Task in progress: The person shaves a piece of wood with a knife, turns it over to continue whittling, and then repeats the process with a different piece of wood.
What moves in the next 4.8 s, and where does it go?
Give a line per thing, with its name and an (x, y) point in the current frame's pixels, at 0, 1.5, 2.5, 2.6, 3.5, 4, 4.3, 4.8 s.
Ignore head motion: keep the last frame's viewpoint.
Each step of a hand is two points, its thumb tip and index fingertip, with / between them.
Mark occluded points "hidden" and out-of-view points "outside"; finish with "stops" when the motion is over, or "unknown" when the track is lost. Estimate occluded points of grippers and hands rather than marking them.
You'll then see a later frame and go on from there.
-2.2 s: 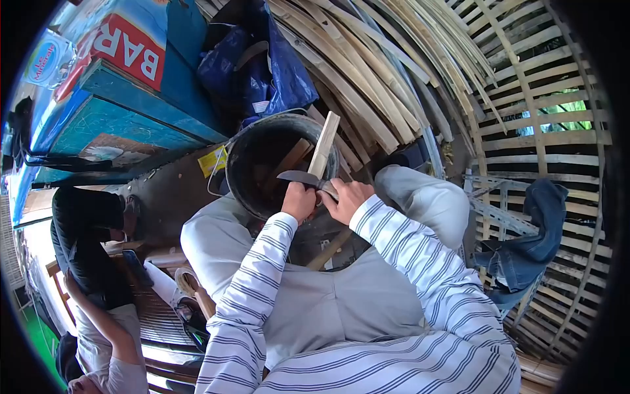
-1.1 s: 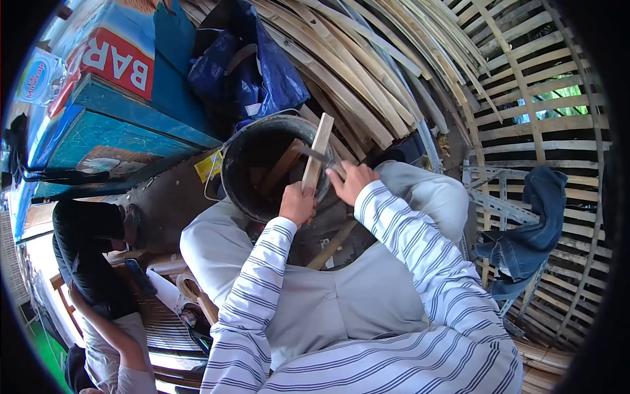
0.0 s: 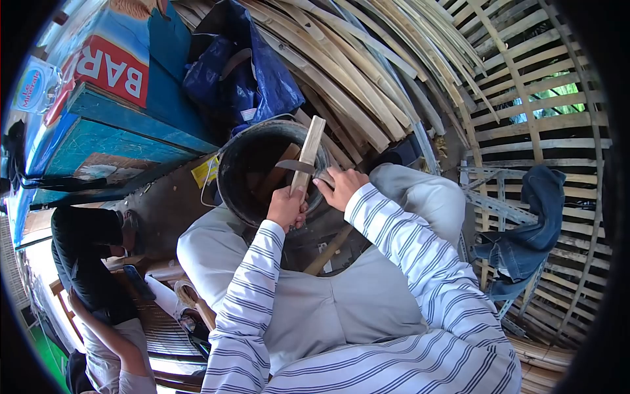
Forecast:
short flat bamboo strip: (307, 161) (305, 162) (314, 163) (313, 166) (312, 167) (311, 170) (313, 168) (310, 174)
knife with curved blade: (315, 171) (333, 144) (333, 149) (326, 157) (328, 172) (328, 172) (344, 140) (372, 148)
left hand: (302, 186)/(306, 197) (297, 186)/(301, 198) (306, 187)/(310, 199) (304, 191)/(308, 203) (300, 193)/(304, 206) (302, 196)/(305, 209) (305, 193)/(310, 206) (301, 201)/(305, 212)
right hand: (319, 179)/(334, 174) (336, 153)/(349, 150) (330, 155)/(344, 149) (328, 165)/(340, 156) (331, 182)/(347, 174) (332, 182)/(346, 174) (346, 150)/(361, 149) (371, 151)/(387, 151)

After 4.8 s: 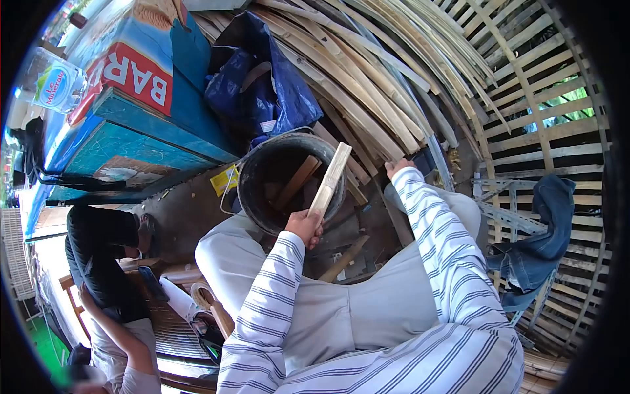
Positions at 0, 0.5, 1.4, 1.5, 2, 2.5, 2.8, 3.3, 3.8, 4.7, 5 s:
short flat bamboo strip: (328, 185) (324, 189) (311, 171) (312, 173) (315, 181) (315, 180) (312, 179) (311, 173) (310, 172) (318, 175) (318, 175)
knife with curved blade: (387, 161) (370, 157) (369, 151) (366, 151) (336, 165) (341, 164) (328, 169) (326, 165) (316, 175) (329, 166) (326, 168)
left hand: (318, 210)/(322, 222) (316, 217)/(318, 230) (303, 210)/(292, 212) (309, 207)/(293, 211) (317, 203)/(321, 208) (305, 190)/(321, 208) (305, 191)/(316, 214) (303, 185)/(309, 209) (302, 183)/(305, 207) (309, 188)/(311, 213) (308, 189)/(311, 213)
right hand: (386, 163)/(401, 164) (372, 168)/(374, 186) (362, 165)/(372, 177) (360, 165)/(371, 177) (343, 178)/(351, 163) (345, 172)/(350, 155) (338, 181)/(326, 166) (334, 180)/(325, 164) (325, 190)/(312, 176) (337, 178)/(326, 162) (335, 181)/(325, 166)

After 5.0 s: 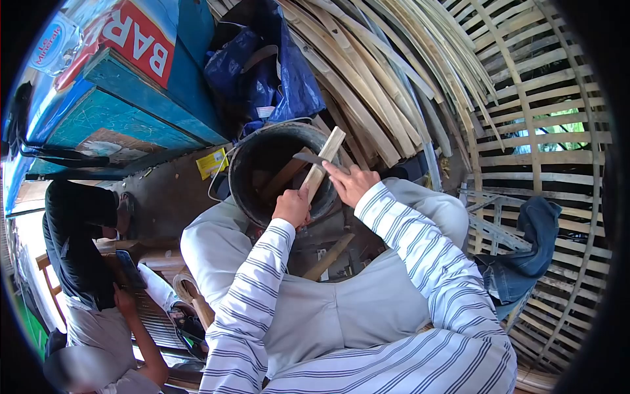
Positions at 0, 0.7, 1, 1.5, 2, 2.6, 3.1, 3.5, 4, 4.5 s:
knife with curved blade: (328, 164) (341, 152) (334, 158) (337, 156) (339, 153) (345, 145) (335, 151) (345, 140) (326, 166) (347, 140)
right hand: (335, 178)/(327, 161) (345, 166)/(339, 148) (338, 173)/(331, 155) (341, 169)/(335, 151) (343, 168)/(335, 150) (349, 161)/(343, 142) (341, 166)/(332, 149) (347, 155)/(340, 138) (337, 179)/(324, 163) (352, 152)/(346, 136)

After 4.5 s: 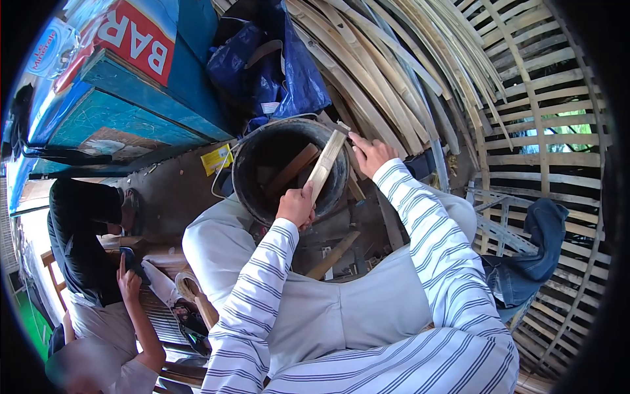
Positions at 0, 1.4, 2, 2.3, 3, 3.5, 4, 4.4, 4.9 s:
knife with curved blade: (352, 137) (365, 150) (349, 160) (348, 161) (354, 162) (367, 162) (351, 156) (351, 157) (380, 123)
left hand: (310, 182)/(311, 210) (309, 181)/(313, 209) (311, 183)/(316, 211) (314, 178)/(317, 206) (315, 184)/(318, 212) (318, 183)/(318, 210) (324, 188)/(321, 210) (325, 189)/(323, 211) (313, 179)/(319, 205)
right hand: (357, 149)/(351, 133) (365, 157)/(363, 139) (351, 171)/(361, 160) (349, 172)/(359, 159) (358, 174)/(368, 163) (373, 158)/(365, 173) (355, 152)/(348, 169) (353, 152)/(344, 165) (382, 126)/(375, 136)

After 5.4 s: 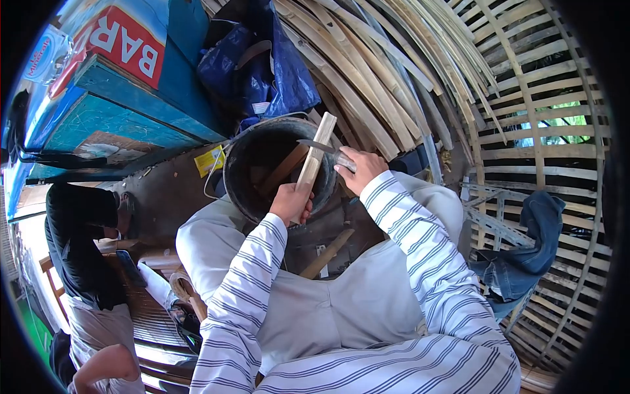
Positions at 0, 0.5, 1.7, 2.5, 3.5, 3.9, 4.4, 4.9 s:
knife with curved blade: (334, 153) (329, 161) (321, 178) (322, 168) (323, 166) (329, 168) (332, 176) (327, 182)
left hand: (309, 181)/(310, 197) (303, 187)/(302, 192) (306, 183)/(310, 195) (300, 182)/(299, 190) (292, 191)/(284, 189) (312, 201)/(296, 187) (305, 206)/(293, 188) (303, 205)/(294, 192)
right hand: (340, 167)/(345, 150) (330, 178)/(340, 158) (329, 193)/(340, 177) (326, 181)/(342, 171) (327, 181)/(341, 166) (331, 183)/(342, 169) (336, 188)/(346, 176) (329, 194)/(341, 184)

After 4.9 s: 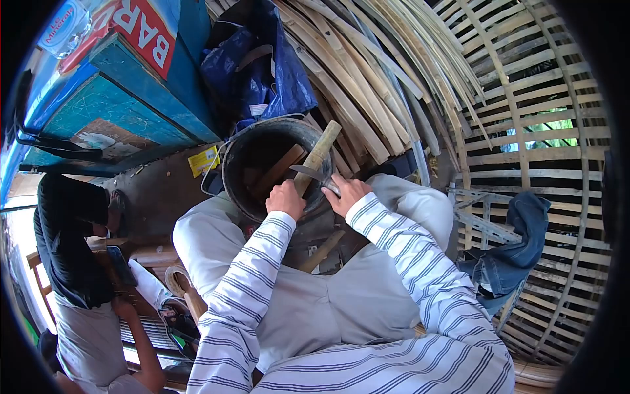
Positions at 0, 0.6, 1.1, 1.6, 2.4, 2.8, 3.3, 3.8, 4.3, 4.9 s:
knife with curved blade: (324, 179) (336, 154) (325, 159) (327, 167) (321, 182) (339, 153) (342, 148) (332, 149) (326, 147) (357, 123)
left hand: (300, 201)/(292, 189) (313, 195)/(298, 179) (304, 189)/(294, 184) (302, 188)/(295, 191) (300, 188)/(293, 192) (302, 189)/(295, 194) (302, 190)/(296, 194) (301, 193)/(294, 195) (301, 193)/(293, 194) (298, 189)/(295, 194)
right hand: (326, 190)/(337, 182) (336, 165)/(348, 155) (326, 169)/(337, 159) (329, 178)/(339, 166) (326, 190)/(336, 179) (341, 165)/(352, 156) (342, 159)/(354, 152) (335, 158)/(347, 150) (328, 159)/(337, 145) (353, 127)/(361, 127)

